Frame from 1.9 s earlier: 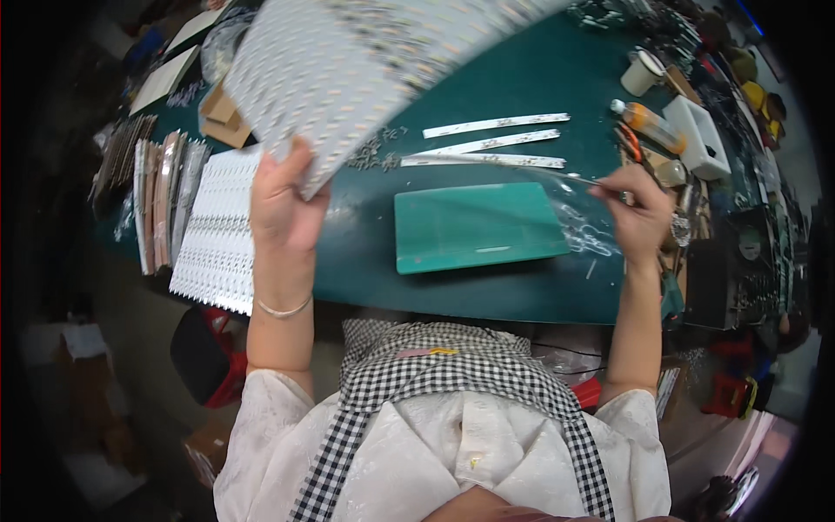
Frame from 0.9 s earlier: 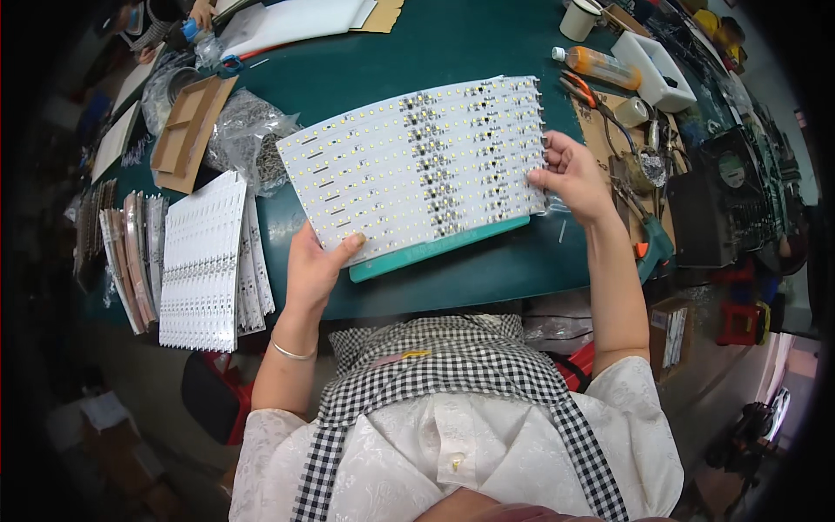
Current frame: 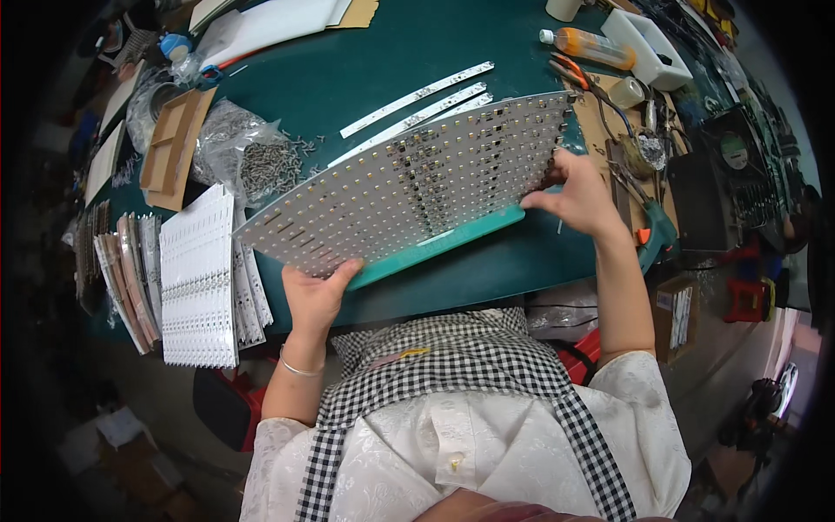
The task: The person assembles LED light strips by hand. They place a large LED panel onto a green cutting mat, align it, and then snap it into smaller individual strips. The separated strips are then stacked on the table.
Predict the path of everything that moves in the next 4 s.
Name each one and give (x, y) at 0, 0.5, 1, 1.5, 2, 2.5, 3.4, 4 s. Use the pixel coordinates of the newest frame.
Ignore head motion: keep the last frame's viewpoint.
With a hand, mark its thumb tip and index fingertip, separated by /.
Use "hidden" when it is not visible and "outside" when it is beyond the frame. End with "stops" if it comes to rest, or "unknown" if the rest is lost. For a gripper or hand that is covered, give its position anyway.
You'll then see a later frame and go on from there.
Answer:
white LED panel: (415, 185) (462, 290) (269, 103) (405, 182) (403, 180) (433, 220) (443, 255) (275, 108)
left hand: (358, 259)/(343, 240) (367, 289)/(369, 277) (277, 233)/(249, 216) (358, 267)/(344, 240) (349, 244)/(332, 210) (359, 271)/(352, 257) (367, 276)/(368, 261) (276, 234)/(250, 213)
right hand: (528, 198)/(530, 165) (530, 202)/(538, 180) (520, 137)/(521, 129) (515, 181)/(509, 148) (517, 173)/(508, 137) (526, 201)/(531, 175) (518, 193)/(525, 183) (525, 156)/(527, 141)

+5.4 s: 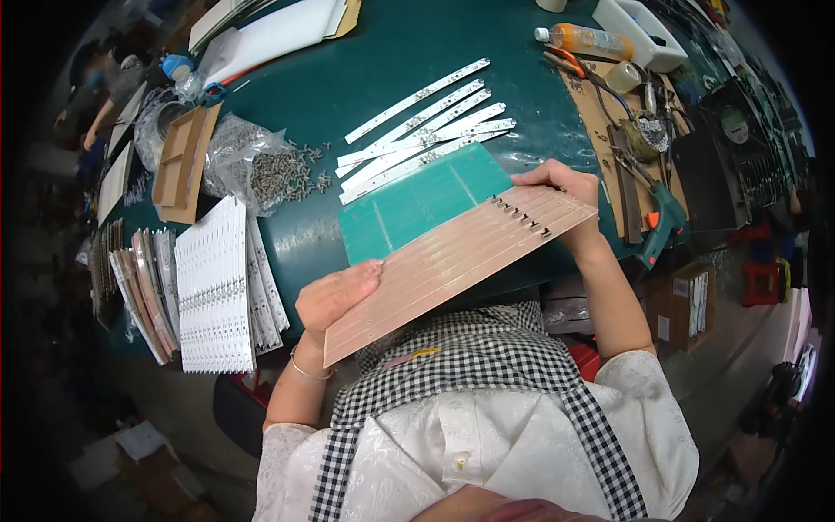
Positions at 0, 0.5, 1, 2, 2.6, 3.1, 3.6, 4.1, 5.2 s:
white LED panel: (454, 261) (408, 199) (403, 201) (439, 224) (419, 207) (444, 257) (394, 159) (396, 183) (420, 196)
left hand: (372, 291)/(372, 276) (296, 285)/(292, 265) (341, 271)/(313, 242) (361, 274)/(355, 267) (361, 269)/(339, 237) (365, 276)/(365, 265) (308, 235)/(287, 218) (339, 244)/(321, 221) (362, 242)/(347, 218)
right hand: (524, 190)/(526, 177) (527, 164)/(526, 155) (525, 147)/(515, 125) (531, 187)/(532, 167) (524, 189)/(528, 166) (525, 191)/(528, 176) (514, 149)/(508, 130) (523, 135)/(515, 114) (524, 180)/(515, 146)

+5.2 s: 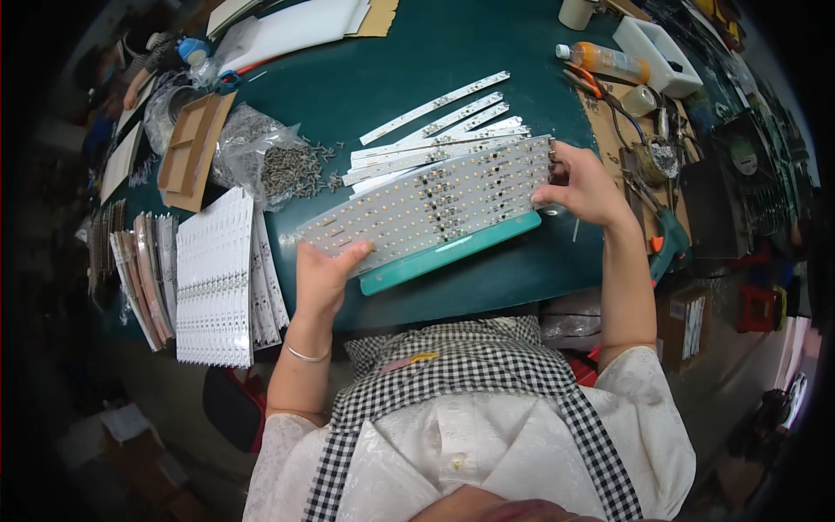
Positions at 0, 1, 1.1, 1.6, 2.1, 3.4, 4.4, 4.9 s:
white LED panel: (433, 205) (452, 228) (451, 250) (296, 116) (430, 224) (461, 230) (287, 137) (434, 221)
left hand: (372, 246)/(358, 220) (382, 270)/(377, 261) (387, 280)/(383, 268) (288, 237)/(257, 212) (372, 275)/(356, 249) (381, 270)/(382, 265) (269, 245)/(253, 234) (374, 265)/(362, 246)
right hand: (537, 197)/(530, 163) (544, 205)/(543, 192) (543, 206)/(544, 196) (535, 152)/(535, 142) (529, 198)/(522, 164) (546, 202)/(554, 192) (535, 160)/(538, 152) (523, 187)/(517, 154)

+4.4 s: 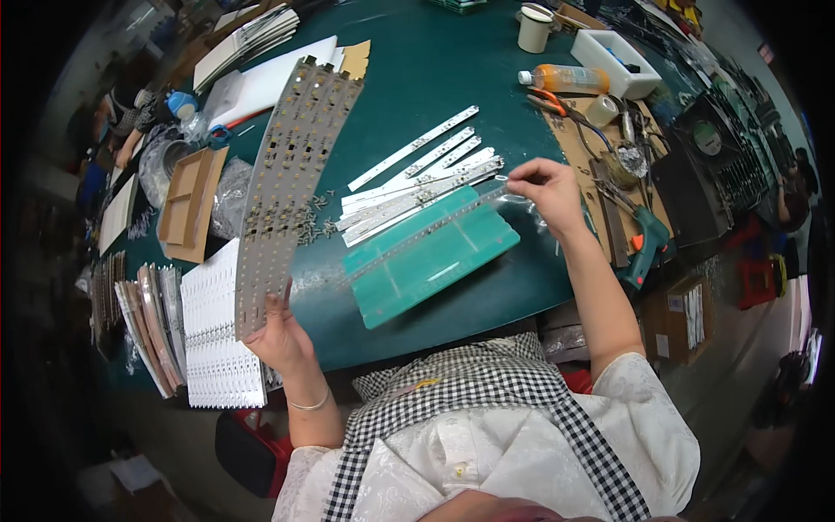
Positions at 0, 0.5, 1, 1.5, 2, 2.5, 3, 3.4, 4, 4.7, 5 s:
white LED panel: (280, 189) (421, 254) (427, 251) (429, 264) (438, 265) (363, 186) (439, 257) (437, 252) (444, 261) (445, 261) (451, 252)
white LED strip: hidden hidden hidden hidden hidden (420, 179) (404, 196) stops
left hand: (273, 290)/(257, 281) (371, 301)/(359, 285) (370, 295)/(362, 272) (375, 303)/(365, 290) (367, 298)/(372, 292) (326, 286)/(314, 262) (391, 300)/(385, 273) (385, 288)/(371, 278) (387, 294)/(387, 291) (384, 291)/(395, 269) (391, 290)/(396, 270)
right hand: (508, 184)/(509, 177) (499, 211)/(489, 182) (502, 217)/(497, 187) (483, 239)/(488, 221) (503, 219)/(484, 202) (482, 161)/(471, 138) (498, 231)/(480, 203) (500, 227)/(481, 203) (507, 224)/(497, 216) (505, 222)/(491, 209) (519, 209)/(515, 200)

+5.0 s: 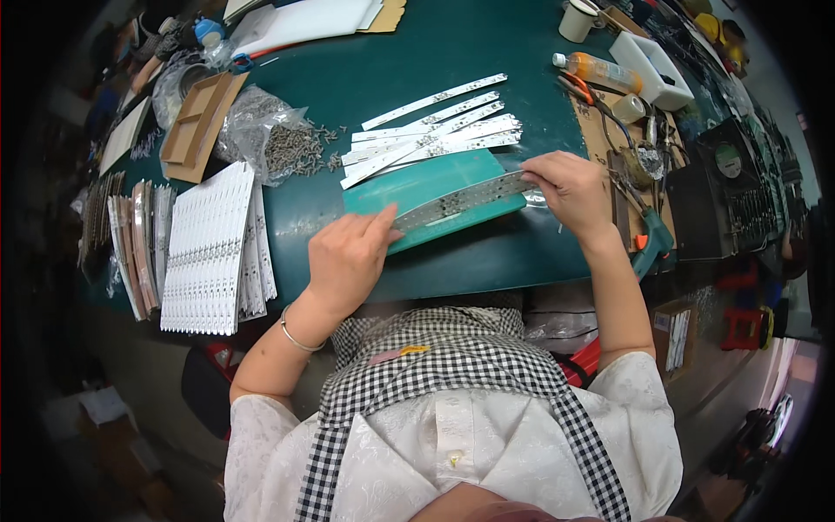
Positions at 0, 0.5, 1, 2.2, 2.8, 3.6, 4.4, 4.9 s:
white LED panel: (457, 202) (455, 203) (432, 214) (437, 209) (444, 208) (450, 211) (431, 215) (437, 215)
white LED strip: hidden hidden (410, 95) (403, 130) stops
left hand: (388, 230)/(397, 209) (384, 224)/(395, 206) (364, 138)/(359, 135) (421, 217)/(421, 212) (382, 217)/(374, 220) (372, 238)/(378, 227) (416, 229)/(407, 224) (429, 225)/(425, 223)
right hand: (533, 176)/(531, 165) (526, 169)/(526, 156) (519, 181)/(515, 173) (516, 185)/(519, 180) (516, 181)/(512, 177) (524, 186)/(525, 176) (481, 195)/(481, 190) (490, 196)/(480, 194)

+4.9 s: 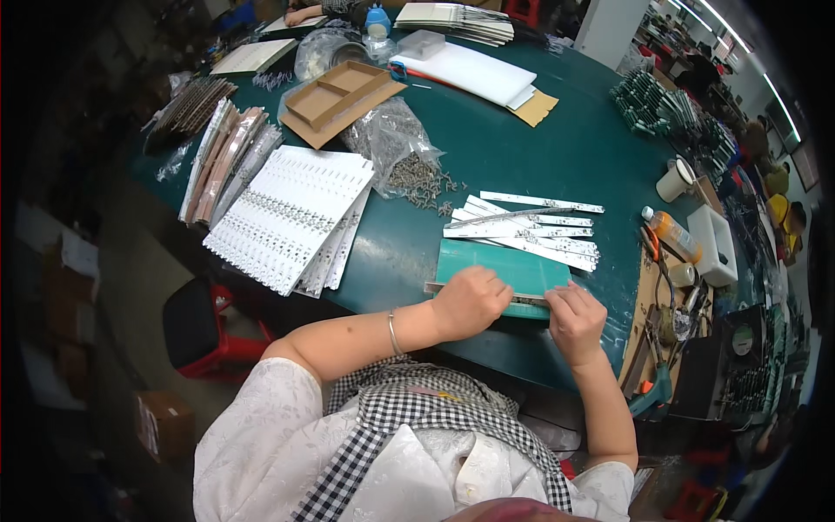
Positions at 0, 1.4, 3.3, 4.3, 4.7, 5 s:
white LED panel: (511, 298) (526, 264) hidden hidden hidden hidden
white LED panel: (287, 214) (287, 214) (287, 214) (292, 216) (284, 198) (372, 151)
left hand: (500, 302)/(499, 299) (469, 253)/(474, 240) (347, 269)/(341, 219) (297, 303)/(292, 273) (209, 290)/(177, 249) (256, 162)/(238, 94)
right hand: (557, 302)/(552, 297) (577, 282)/(581, 270) (565, 244)/(567, 200) (315, 254)/(321, 260) (304, 204)/(303, 210) (517, 74)/(538, 86)

